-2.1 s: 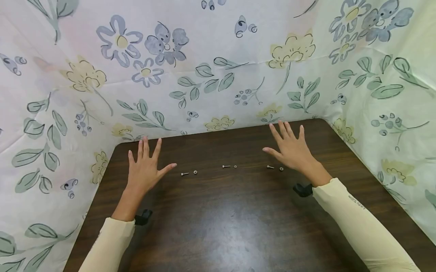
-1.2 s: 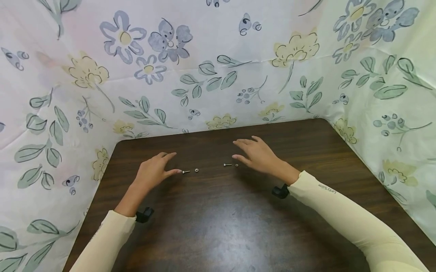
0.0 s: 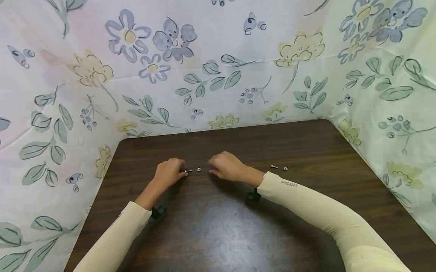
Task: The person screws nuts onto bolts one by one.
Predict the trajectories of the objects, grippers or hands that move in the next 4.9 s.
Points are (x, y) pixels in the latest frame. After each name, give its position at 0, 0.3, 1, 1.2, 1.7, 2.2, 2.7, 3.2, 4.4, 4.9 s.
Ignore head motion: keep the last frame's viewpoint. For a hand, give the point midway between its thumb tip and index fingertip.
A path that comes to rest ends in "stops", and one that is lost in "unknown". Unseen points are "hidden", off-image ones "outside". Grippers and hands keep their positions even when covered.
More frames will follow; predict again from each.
small silver bolt: (188, 171) (188, 171) (184, 166) (184, 165) (183, 167) (182, 167) (186, 167) (194, 165) (216, 158) (227, 159)
small silver nut: (199, 169) (199, 169) (199, 169) (199, 169) (198, 170) (203, 170) (209, 169) (214, 169) (233, 157) (231, 159)
left hand: (185, 173) (184, 173) (180, 169) (180, 169) (180, 170) (179, 170) (183, 168) (190, 167) (213, 159) (223, 160)
right hand: (209, 170) (207, 171) (201, 171) (201, 171) (200, 173) (201, 172) (205, 173) (213, 169) (231, 158) (230, 161)

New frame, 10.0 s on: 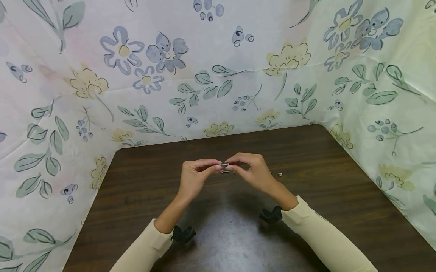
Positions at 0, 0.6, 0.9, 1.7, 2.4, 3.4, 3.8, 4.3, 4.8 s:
right hand: (226, 167) (231, 169) (227, 169) (229, 172) (229, 168) (232, 175) stops

